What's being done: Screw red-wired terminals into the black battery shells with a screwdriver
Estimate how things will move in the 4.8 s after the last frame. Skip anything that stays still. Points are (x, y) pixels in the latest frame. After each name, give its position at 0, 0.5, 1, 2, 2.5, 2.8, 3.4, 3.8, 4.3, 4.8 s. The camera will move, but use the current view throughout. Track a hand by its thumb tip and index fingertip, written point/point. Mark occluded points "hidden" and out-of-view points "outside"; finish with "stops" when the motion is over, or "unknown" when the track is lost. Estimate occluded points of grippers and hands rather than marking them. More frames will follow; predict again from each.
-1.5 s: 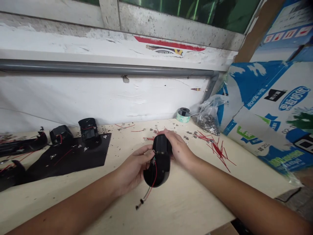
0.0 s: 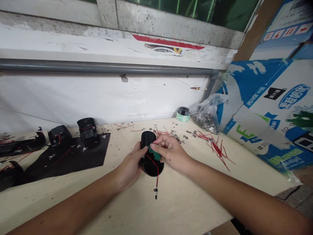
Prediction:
black battery shell with wires: (151, 154) (150, 155) (150, 155) (149, 154) (150, 154) (150, 155) (149, 156) (146, 153) (151, 157) (158, 150)
small flat green tool: (155, 152) (155, 153) (155, 154) (155, 154) (154, 153) (154, 154) (154, 154) (169, 136) (170, 138) (171, 140)
left hand: (151, 145)/(152, 141) (151, 145)/(153, 142) (150, 145)/(152, 141) (149, 144)/(151, 142) (148, 144)/(153, 141) (149, 145)/(152, 141) (148, 146)/(152, 143) (145, 144)/(151, 142) (149, 144)/(157, 146) (153, 151)/(159, 147)
right hand: (149, 144)/(156, 146) (149, 145)/(157, 146) (150, 145)/(157, 147) (149, 145)/(157, 147) (151, 144)/(157, 147) (150, 144)/(157, 147) (149, 145)/(157, 148) (167, 128)/(167, 130) (151, 140)/(153, 144) (158, 135)/(159, 142)

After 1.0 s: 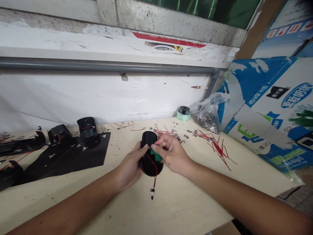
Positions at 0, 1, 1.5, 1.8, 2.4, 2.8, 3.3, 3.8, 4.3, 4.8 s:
black battery shell with wires: (151, 155) (150, 154) (150, 154) (151, 155) (149, 155) (147, 153) (152, 157) (159, 149) (157, 154) (156, 150)
small flat green tool: (156, 153) (155, 153) (155, 152) (154, 153) (155, 154) (170, 135) (171, 138) (172, 140) (169, 143) (172, 140)
left hand: (151, 144)/(153, 141) (149, 144)/(152, 142) (149, 143)/(153, 141) (150, 144)/(153, 141) (149, 145)/(152, 142) (146, 144)/(152, 142) (150, 144)/(157, 145) (154, 151)/(160, 146) (154, 152)/(158, 157) (144, 137)/(154, 136)
right hand: (150, 145)/(158, 147) (150, 144)/(158, 147) (151, 144)/(158, 147) (150, 143)/(158, 146) (150, 145)/(157, 148) (167, 127)/(167, 130) (152, 139)/(154, 144) (158, 135)/(160, 142) (155, 139)/(159, 147) (158, 135)/(159, 141)

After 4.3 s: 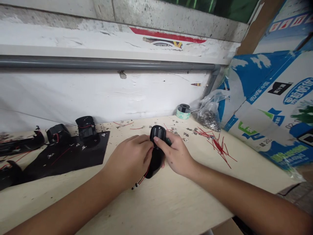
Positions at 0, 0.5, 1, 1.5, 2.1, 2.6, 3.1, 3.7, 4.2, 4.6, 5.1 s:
small flat green tool: (168, 142) (172, 138) (173, 136) (171, 138) (170, 138) (169, 140) (169, 138) (164, 138) (160, 138) (159, 144) (156, 149)
left hand: (153, 150)/(157, 155) (143, 136)/(153, 134) (152, 141)/(155, 142) (151, 143)/(156, 146) (148, 145)/(155, 149) (148, 148)/(156, 154) (153, 147)/(153, 142) (155, 146)/(160, 143) (149, 142)/(153, 137) (149, 143)/(153, 138) (152, 145)/(155, 138)
right hand: (153, 137)/(158, 145) (157, 133)/(158, 140) (159, 132)/(160, 137) (157, 134)/(157, 139) (157, 136)/(157, 140) (155, 138)/(156, 143) (156, 136)/(155, 138) (159, 131)/(158, 138) (154, 139)/(155, 137) (154, 140)/(155, 136) (152, 141)/(155, 141)

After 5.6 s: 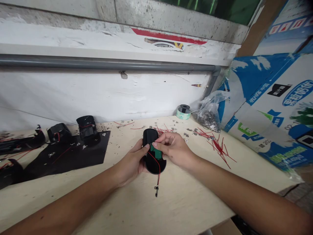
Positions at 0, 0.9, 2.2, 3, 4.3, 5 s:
small flat green tool: (156, 151) (163, 139) (168, 142) (168, 142) hidden hidden
right hand: (152, 143)/(156, 145) (160, 132)/(159, 133) (163, 138)/(163, 140) (163, 138)/(163, 141) (161, 130)/(163, 140) (160, 131)/(162, 139)

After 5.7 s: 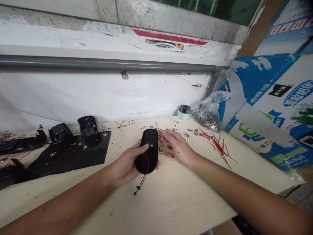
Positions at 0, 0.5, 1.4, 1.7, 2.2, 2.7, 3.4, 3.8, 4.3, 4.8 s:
black battery shell with wires: (148, 151) (148, 149) (148, 151) (148, 150) (147, 150) (147, 150) (151, 150) (151, 149) (137, 138) (140, 142)
small flat green tool: hidden hidden hidden hidden hidden hidden (173, 142) (169, 136) (172, 134) (171, 139)
left hand: (151, 144)/(155, 140) (148, 141)/(153, 142) (150, 143)/(156, 142) (149, 142)/(156, 141) (149, 142)/(156, 142) (149, 142)/(155, 141) (149, 141)/(153, 139) (150, 141)/(153, 137) (136, 132)/(137, 132) unknown
right hand: (161, 131)/(163, 140) (161, 131)/(164, 140) (160, 132)/(162, 143) (160, 133)/(161, 142) (160, 132)/(161, 142) (160, 133)/(162, 143) (166, 132)/(165, 133) (160, 135)/(160, 135) (164, 134)/(164, 135) (163, 139)/(163, 143)

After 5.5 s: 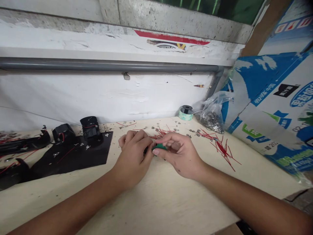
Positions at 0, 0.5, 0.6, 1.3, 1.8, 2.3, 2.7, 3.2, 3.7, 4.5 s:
small flat green tool: (160, 148) (161, 145) (168, 136) (173, 141) (175, 139) (176, 136) (173, 139) (173, 141) (173, 133) (163, 142)
short red wire with metal terminal: hidden hidden hidden hidden hidden (166, 136) (157, 137) (157, 135) (158, 139) (153, 148)
left hand: (155, 146)/(155, 155) (152, 143)/(151, 152) (145, 139)/(149, 141) (136, 134)/(138, 133) (142, 141)/(145, 137) (153, 143)/(153, 135) (151, 136)/(151, 134) (152, 137)/(155, 136) (154, 142)/(158, 145) (155, 148)/(159, 151)
right hand: (154, 151)/(158, 146) (156, 146)/(160, 142) (163, 136)/(164, 132) (170, 139)/(169, 143) (172, 128)/(173, 133) (172, 123)/(173, 129) (161, 134)/(163, 140) (169, 132)/(166, 131) (165, 130)/(169, 132) (160, 143)/(159, 147)

